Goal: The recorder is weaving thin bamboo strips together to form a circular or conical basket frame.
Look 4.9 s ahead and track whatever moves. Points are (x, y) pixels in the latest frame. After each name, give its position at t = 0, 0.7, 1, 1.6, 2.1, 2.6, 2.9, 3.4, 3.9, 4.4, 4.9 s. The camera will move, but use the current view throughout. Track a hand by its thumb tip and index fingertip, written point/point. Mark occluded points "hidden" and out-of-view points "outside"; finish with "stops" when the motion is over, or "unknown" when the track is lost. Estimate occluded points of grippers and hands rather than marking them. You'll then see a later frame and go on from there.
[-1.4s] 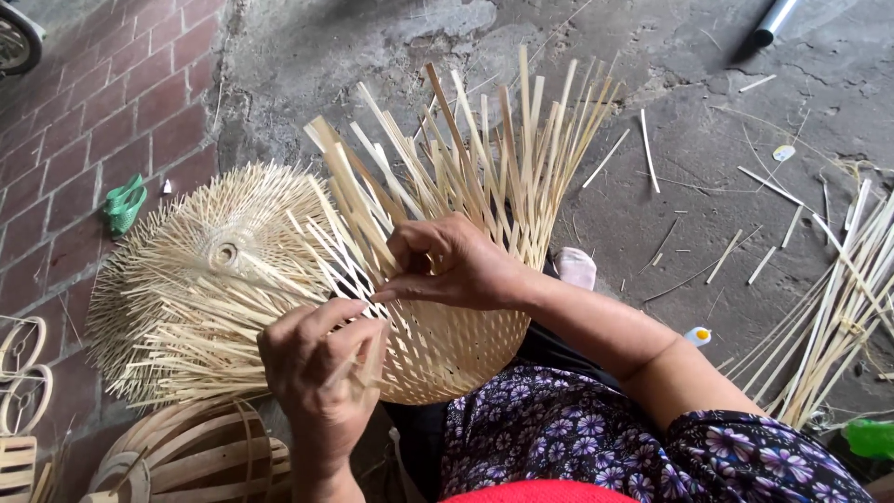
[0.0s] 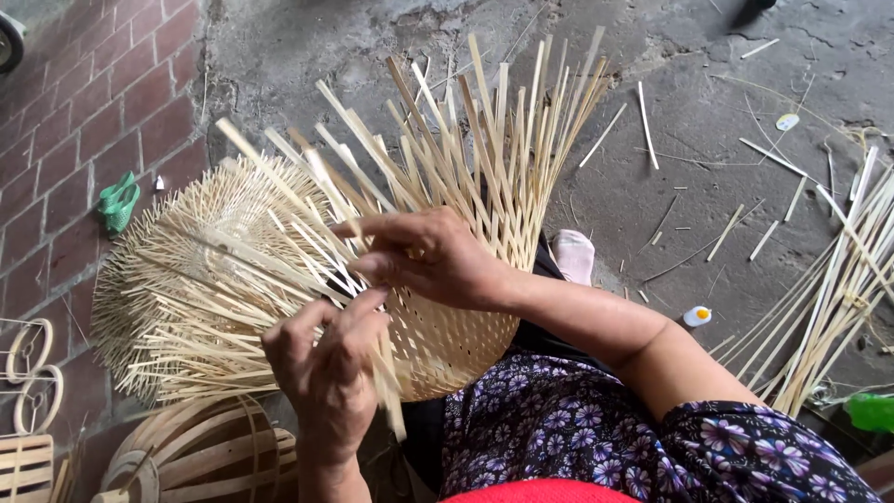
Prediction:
left hand: (385, 313)/(377, 315) (369, 310)/(369, 307) (390, 309)/(381, 310) (373, 313)/(379, 312) (337, 324)/(324, 316) (357, 341)/(313, 311) (354, 330)/(333, 320) (359, 332)/(343, 333) (352, 312)/(331, 291) (356, 307)/(346, 312) (389, 331)/(334, 302)
right hand: (366, 267)/(347, 234) (424, 280)/(419, 260) (418, 270)/(420, 230) (406, 294)/(405, 273) (388, 321)/(382, 299) (377, 330)/(369, 307) (376, 330)/(378, 309) (387, 337)/(385, 319) (385, 332)/(388, 322) (381, 294)/(380, 284) (381, 298)/(377, 284)

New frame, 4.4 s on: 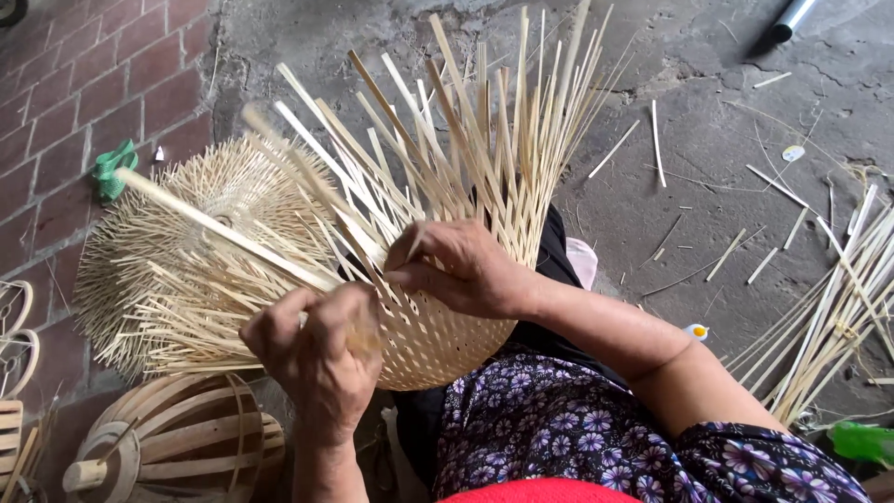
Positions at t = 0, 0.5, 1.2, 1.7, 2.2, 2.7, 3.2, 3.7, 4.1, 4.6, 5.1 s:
partly woven bamboo basket with long loose strips: (408, 300) (411, 300) (414, 288) (420, 284) (431, 284) stops
left hand: (368, 291)/(359, 294) (401, 318)/(349, 283) (399, 304)/(384, 294) (379, 291)/(395, 299) (406, 302)/(406, 313) (401, 295)/(405, 298) (398, 294)/(387, 296) (400, 291)/(401, 288) (403, 293)/(394, 295) (418, 298)/(389, 279) (406, 298)/(411, 297)
right hand: (397, 279)/(396, 270) (398, 283)/(396, 268) (442, 271)/(439, 212) (422, 260)/(410, 187) (424, 257)/(436, 225) (426, 270)/(439, 249) (423, 285)/(411, 251) (431, 295)/(418, 268) (430, 294)/(426, 273) (423, 287)/(417, 272) (419, 255)/(415, 248)

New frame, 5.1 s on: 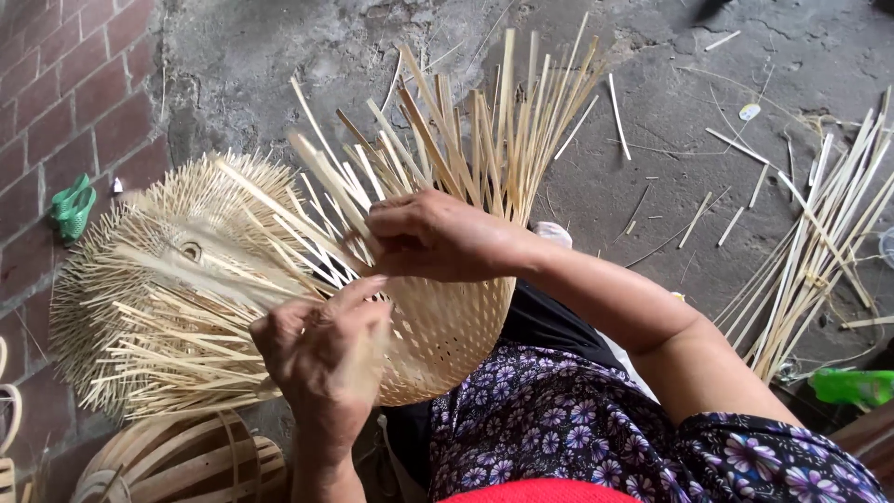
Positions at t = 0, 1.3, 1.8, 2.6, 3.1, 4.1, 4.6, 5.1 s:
left hand: (375, 309)/(378, 308) (380, 308)/(363, 303) (387, 315)/(375, 309) (378, 313)/(352, 307) (392, 314)/(389, 321) (372, 305)/(353, 298) (375, 317)/(393, 324) (381, 305)/(348, 297)
right hand: (382, 264)/(378, 257) (381, 272)/(376, 253) (386, 256)/(381, 240) (402, 292)/(378, 283) (381, 276)/(390, 251) (389, 299)/(361, 298) (368, 277)/(350, 242) (396, 308)/(368, 308)

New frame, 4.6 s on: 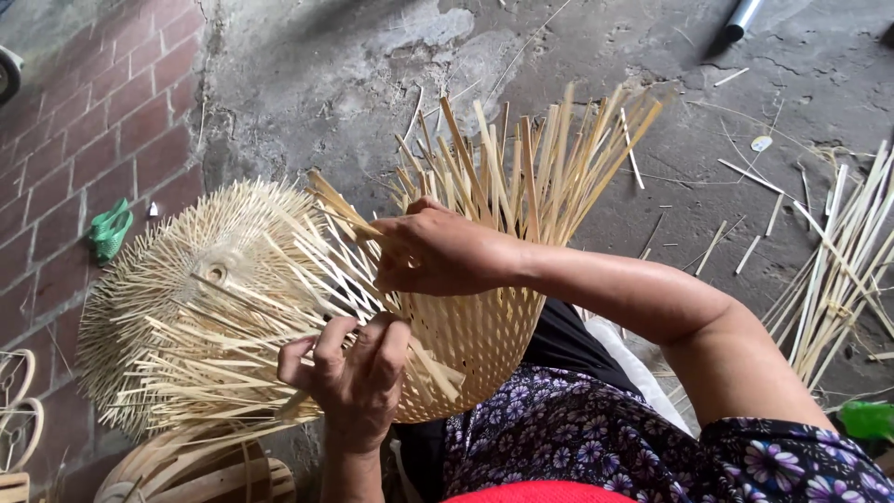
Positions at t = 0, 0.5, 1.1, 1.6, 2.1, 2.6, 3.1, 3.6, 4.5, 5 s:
left hand: (386, 320)/(404, 327) (392, 309)/(361, 299) (405, 329)/(412, 335) (382, 307)/(359, 298) (375, 317)/(331, 295) (380, 325)/(329, 305) (387, 322)/(367, 328) (392, 328)/(368, 331) (412, 330)/(395, 347) (360, 340)/(310, 320)
right hand: (381, 280)/(365, 247) (408, 310)/(381, 309) (380, 283)/(364, 218) (394, 298)/(383, 305) (396, 249)/(375, 257) (393, 275)/(376, 278) (405, 261)/(386, 266) (394, 301)/(393, 282) (386, 283)/(358, 235) (400, 249)/(377, 261)

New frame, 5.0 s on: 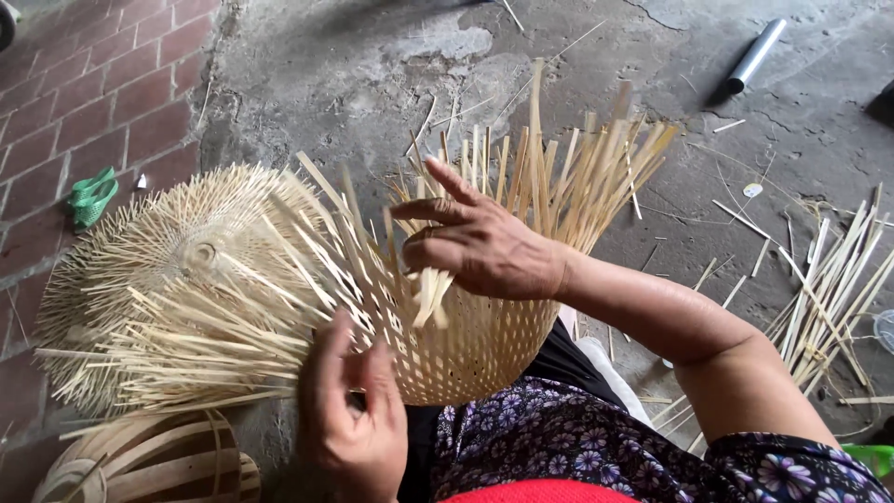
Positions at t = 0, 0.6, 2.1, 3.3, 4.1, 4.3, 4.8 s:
partly woven bamboo basket with long loose strips: (430, 310) (430, 314) (432, 313) (446, 301) (469, 288) (464, 297) (463, 305)
left hand: (379, 335)/(335, 309) (409, 324)/(392, 329) (406, 321)/(397, 329) (431, 310)/(406, 289) (440, 293)/(439, 292) (430, 288)/(423, 288) (431, 296)/(419, 291)
right hand: (425, 251)/(404, 259) (439, 254)/(411, 275) (423, 286)/(406, 278) (455, 253)/(435, 259) (451, 247)/(415, 208) (449, 270)/(440, 254) (451, 251)/(431, 256)

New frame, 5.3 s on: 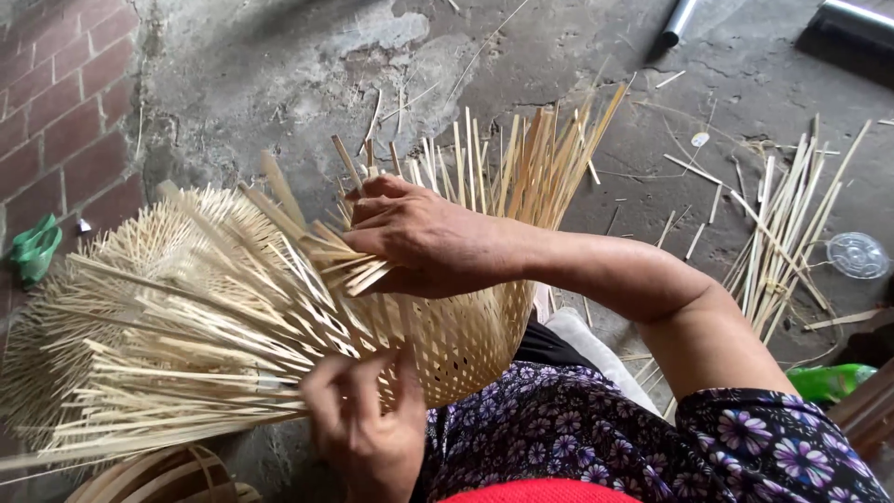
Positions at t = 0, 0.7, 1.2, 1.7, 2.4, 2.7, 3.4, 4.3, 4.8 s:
partly woven bamboo basket with long loose strips: (412, 316) (406, 326) (404, 330) (402, 330) (394, 333) (396, 329) (394, 342) (344, 291) (371, 284)
left hand: (404, 345)/(383, 353) (396, 340)/(387, 351) (398, 342)/(390, 354) (383, 341)/(376, 337) (395, 372)/(388, 383) (390, 369)/(387, 378) (377, 353)/(368, 360) (269, 306)/(254, 301) unknown
right hand: (371, 296)/(353, 260) (381, 316)/(367, 286) (373, 310)/(360, 294) (368, 308)/(358, 290) (377, 314)/(378, 287) (375, 302)/(380, 281) (366, 332)/(354, 309) (338, 229)/(305, 205) (308, 261)/(289, 259)

